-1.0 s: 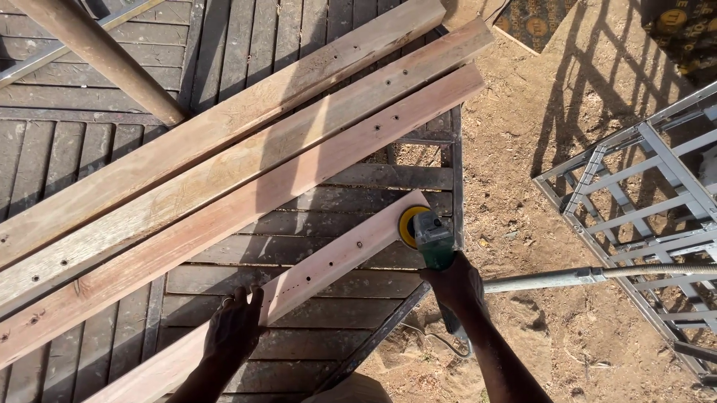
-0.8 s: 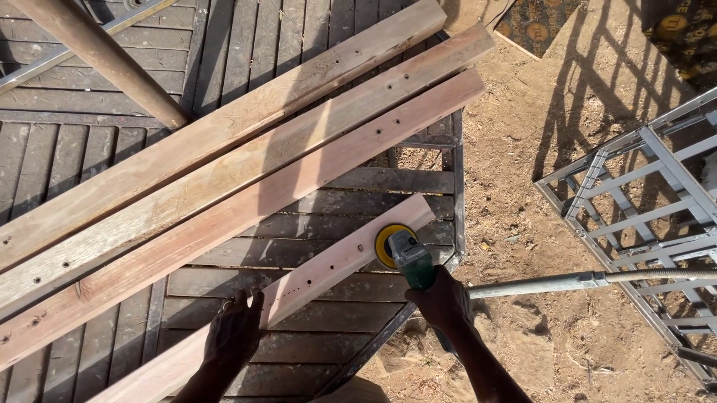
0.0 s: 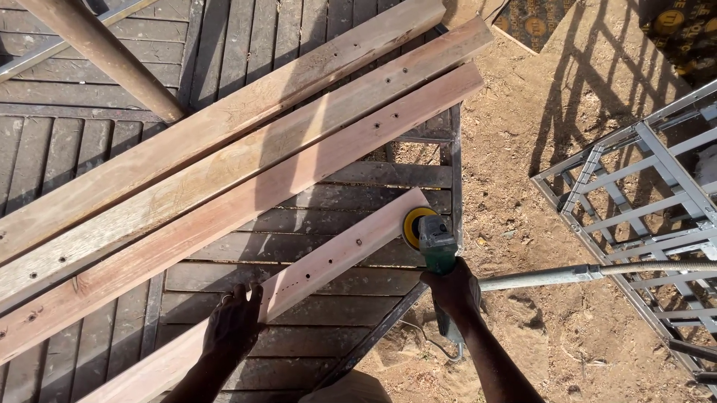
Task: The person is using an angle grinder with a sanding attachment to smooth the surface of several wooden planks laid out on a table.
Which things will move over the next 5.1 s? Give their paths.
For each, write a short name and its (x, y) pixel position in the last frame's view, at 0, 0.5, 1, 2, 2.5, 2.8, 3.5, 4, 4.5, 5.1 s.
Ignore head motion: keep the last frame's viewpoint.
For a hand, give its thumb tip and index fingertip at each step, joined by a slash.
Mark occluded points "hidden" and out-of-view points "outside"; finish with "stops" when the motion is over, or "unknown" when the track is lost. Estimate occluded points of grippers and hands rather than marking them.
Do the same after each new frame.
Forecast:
green angle grinder with yellow sanding disc: (436, 242) (432, 243) (396, 251) (438, 212) (308, 292) (420, 230) (292, 279) (328, 278) (351, 278) (244, 348)
left hand: (263, 329)/(256, 284) (262, 328)/(256, 285) (263, 326)/(254, 283) (266, 327)/(254, 281) (211, 372)/(171, 331) (172, 382)/(144, 348) (162, 389)/(135, 353) stops
right hand: (422, 278)/(438, 269) (413, 277)/(431, 272) (401, 288)/(419, 267) (427, 243)/(453, 229) (324, 324)/(336, 297) (408, 265)/(439, 251) (301, 311)/(319, 293) (330, 318)/(351, 292) (350, 317)/(373, 295) (266, 379)/(282, 344)

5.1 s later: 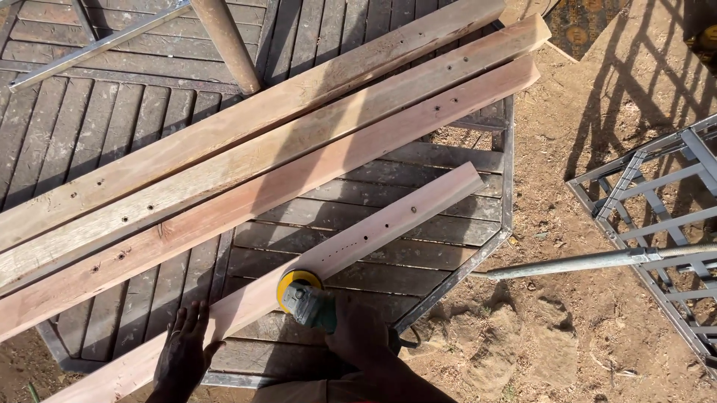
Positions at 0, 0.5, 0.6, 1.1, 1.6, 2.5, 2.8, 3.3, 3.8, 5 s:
green angle grinder with yellow sanding disc: (307, 302) (495, 186) (503, 184) (415, 219) (410, 215) (355, 251) (265, 304) (318, 277) (272, 302) (236, 322)
left hand: (223, 341)/(204, 300) (225, 340)/(207, 301) (226, 342)/(206, 302) (225, 344)/(205, 303) (226, 343)/(205, 301) (233, 331)/(212, 299) (204, 356)/(154, 321) (122, 402)/(79, 369) (121, 400)/(87, 363) outside
right hand: (327, 333)/(341, 303) (481, 215)/(507, 206) (490, 212)/(518, 202) (423, 252)/(438, 229) (414, 250)/(432, 226) (358, 289)/(379, 265) (277, 334)/(294, 302) (312, 318)/(341, 294) (279, 336)/(300, 311) (223, 365)/(261, 342)

